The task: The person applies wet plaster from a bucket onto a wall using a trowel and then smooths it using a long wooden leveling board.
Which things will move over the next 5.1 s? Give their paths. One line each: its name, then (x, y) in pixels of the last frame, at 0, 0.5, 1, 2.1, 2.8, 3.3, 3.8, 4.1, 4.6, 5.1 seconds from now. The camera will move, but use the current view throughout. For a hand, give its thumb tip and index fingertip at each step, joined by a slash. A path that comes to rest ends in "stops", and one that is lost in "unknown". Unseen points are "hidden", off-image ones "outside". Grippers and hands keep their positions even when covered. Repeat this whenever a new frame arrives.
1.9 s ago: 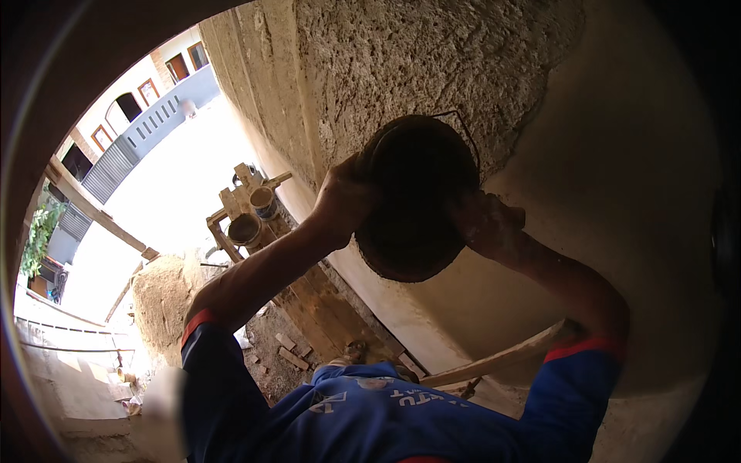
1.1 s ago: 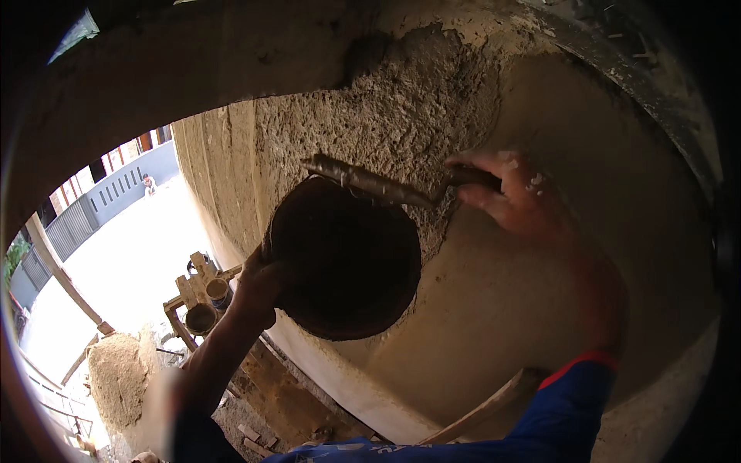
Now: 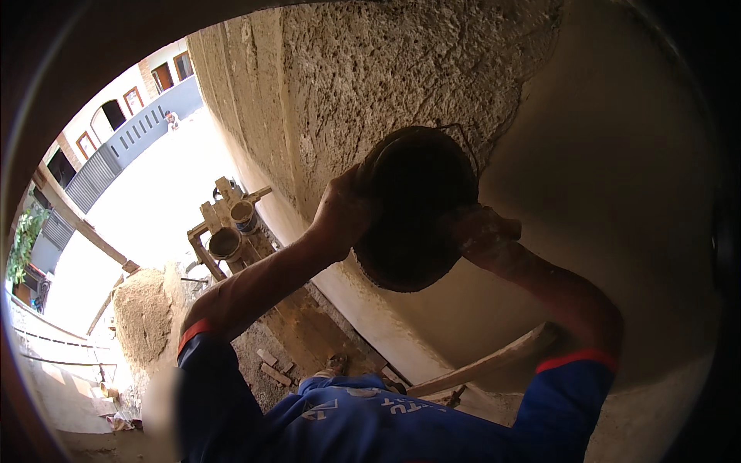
plaster bucket with wire handle: (415, 208) (363, 171) (306, 172) (368, 184) (312, 135) (321, 165) (377, 180) (384, 188) (357, 156) (340, 178)
wooden-handled trowel: (437, 160) (393, 176) (432, 8) hidden (353, 106) outside (461, 19) (435, 68) (386, 163) outside
left hand: (379, 204)/(385, 178) (315, 177)/(317, 155) (264, 198)/(265, 172) (342, 182)/(347, 152) (260, 147)/(265, 129) (270, 181)/(274, 160) (339, 178)/(343, 158) (356, 184)/(360, 153) (310, 159)/(313, 138) (290, 194)/(291, 167)
right hand: (480, 217)/(470, 209) (423, 176)/(422, 160) (457, 8)/outside (407, 223)/(396, 216) (425, 100)/(408, 75) outside (429, 183)/(420, 158) (422, 222)/(413, 206) (425, 169)/(420, 149) (562, 5)/outside

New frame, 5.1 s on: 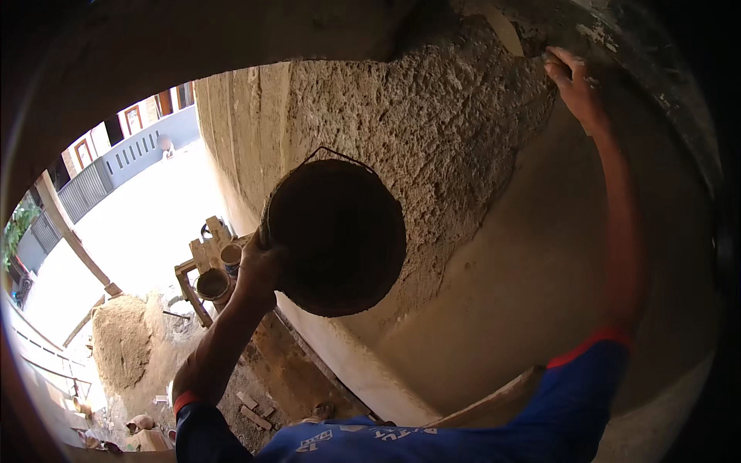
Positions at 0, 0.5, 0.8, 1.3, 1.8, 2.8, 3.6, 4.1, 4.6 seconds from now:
plaster bucket with wire handle: (333, 237) (369, 312) (387, 321) (371, 331) (331, 345) (363, 344) (341, 282) (303, 232) (304, 240)
wooden-handled trowel: (518, 46) (402, 303) (391, 319) (374, 339) (391, 333) (391, 357) hidden hidden hidden
left hand: (287, 252)/(286, 224) (339, 323)/(337, 298) (364, 335)/(358, 306) (347, 356)/(341, 336) (312, 368)/(302, 351) (347, 375)/(336, 354) (323, 305)/(316, 282) (280, 249)/(282, 225) (280, 248)/(282, 229)
right hand: (545, 67)/(547, 44) (427, 304)/(424, 297) (426, 331)/(423, 323) (396, 351)/(393, 336) (431, 330)/(426, 317) (397, 370)/(392, 351) (385, 322)/(376, 308) (357, 243)/(351, 230) (334, 268)/(328, 255)

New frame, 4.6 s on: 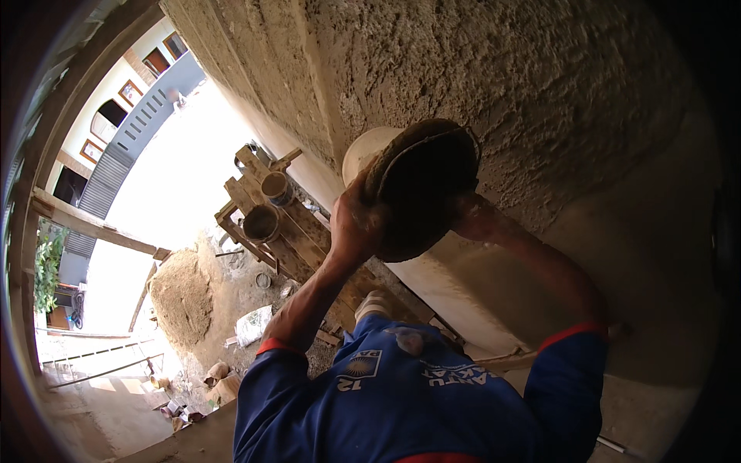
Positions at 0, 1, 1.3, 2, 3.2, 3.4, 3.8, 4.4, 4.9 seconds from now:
plaster bucket with wire handle: (415, 188) (324, 161) (312, 183) (352, 153) (376, 156) (373, 173) (350, 152) (349, 158) (306, 172)
wooden-handled trowel: hidden (405, 36) outside (392, 150) hidden hidden hidden hidden (331, 144)
left hand: (379, 205)/(375, 171) (291, 200)/(282, 174) (285, 220)/(276, 199) (325, 186)/(317, 165) (345, 187)/(334, 160) (340, 204)/(333, 180) (328, 189)/(314, 162) (324, 190)/(308, 160) (285, 205)/(273, 191)
right hand: (444, 210)/(436, 193) (524, 37)/(493, 3) outside (411, 182)/(407, 162) (447, 189)/(439, 180) (439, 197)/(430, 188) (437, 151)/(410, 142) (368, 180)/(359, 170) (390, 163)/(380, 131)

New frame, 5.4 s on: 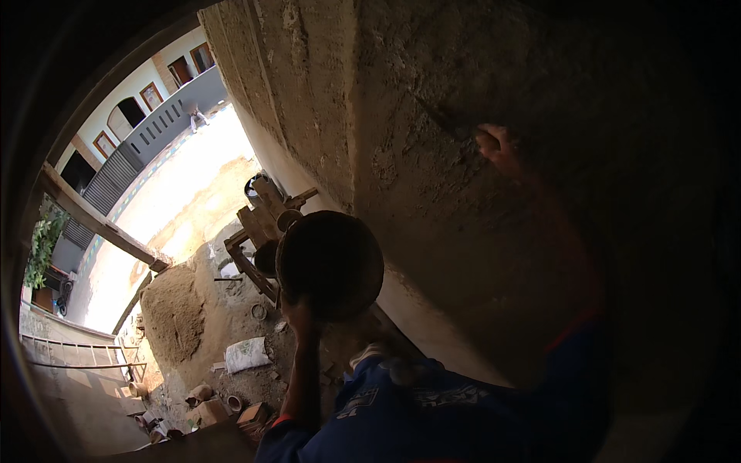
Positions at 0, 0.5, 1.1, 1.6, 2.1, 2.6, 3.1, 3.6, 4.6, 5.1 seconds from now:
plaster bucket with wire handle: (330, 265) (376, 268) (415, 274) (417, 281) (407, 256) (401, 243) (336, 196) (359, 233) (349, 302) (320, 282)
wooden-handled trowel: (452, 127) (439, 296) hidden hidden hidden hidden (378, 183) (518, 39) (403, 319) (316, 269)
left hand: (304, 296)/(295, 281) (351, 297)/(340, 280) (378, 295)/(372, 271) (385, 304)/(379, 281) (387, 287)/(371, 261) (383, 276)/(370, 248) (307, 231)/(294, 212) (330, 261)/(320, 242) (345, 328)/(344, 326) (329, 300)/(325, 300)
right hand: (480, 143)/(482, 123) (471, 307)/(469, 286) (445, 304)/(435, 295) (460, 297)/(453, 286) (447, 254)/(444, 248) (417, 265)/(408, 256) (439, 210)/(426, 162) (549, 58)/(548, 40) (399, 311)/(397, 300) (314, 251)/(312, 256)

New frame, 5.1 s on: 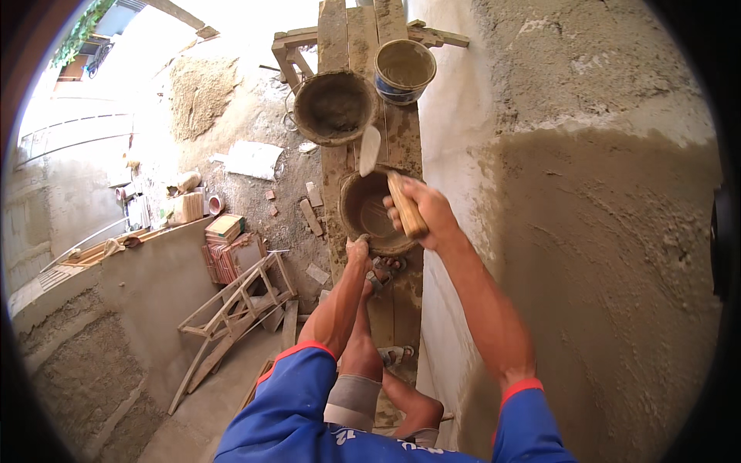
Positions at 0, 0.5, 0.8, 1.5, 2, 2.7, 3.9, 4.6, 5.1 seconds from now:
plaster bucket with wire handle: (377, 212) (378, 200) (392, 201) stops
wooden-handled trowel: (384, 174) (345, 114) stops
long wooden leveling board: hidden hidden hidden outside outside outside (484, 316) (551, 268) (515, 328)
left hand: (372, 235)/(364, 226) (367, 228)/(358, 225) (358, 245)/(352, 237) (357, 297)/(360, 263) (380, 335)/(388, 294) (467, 436)/(455, 431) (496, 262)/(495, 262) (597, 177)/(590, 181) (544, 281)/(533, 277)
right hand: (411, 186)/(398, 186) (437, 298)/(438, 293) (443, 391)/(444, 384) outside outside outside (485, 402)/(488, 395) (525, 390)/(525, 378) (500, 435)/(503, 425)

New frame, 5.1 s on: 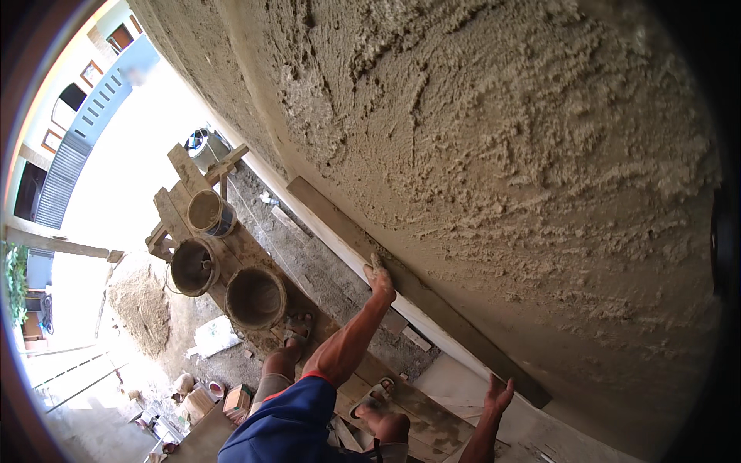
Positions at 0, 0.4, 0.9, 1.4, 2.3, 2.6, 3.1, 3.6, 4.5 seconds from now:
long wooden leveling board: (419, 295) (390, 249) (435, 298) (453, 287) (508, 314) (521, 316) (557, 274) (502, 78) (393, 408)
left hand: (371, 249)/(374, 254) (299, 157)/(314, 159) (366, 220)/(372, 217) (305, 137)/(323, 124) (343, 132)/(359, 119) (374, 140)/(388, 125) (281, 8)/(308, 6) outside (148, 266)/(174, 250)
right hand: (513, 377)/(509, 367) (503, 357)/(498, 345) (531, 384)/(528, 373) (544, 379)/(539, 365) (590, 409)/(582, 403) (609, 421)/(604, 411) (664, 413)/(642, 411) unknown

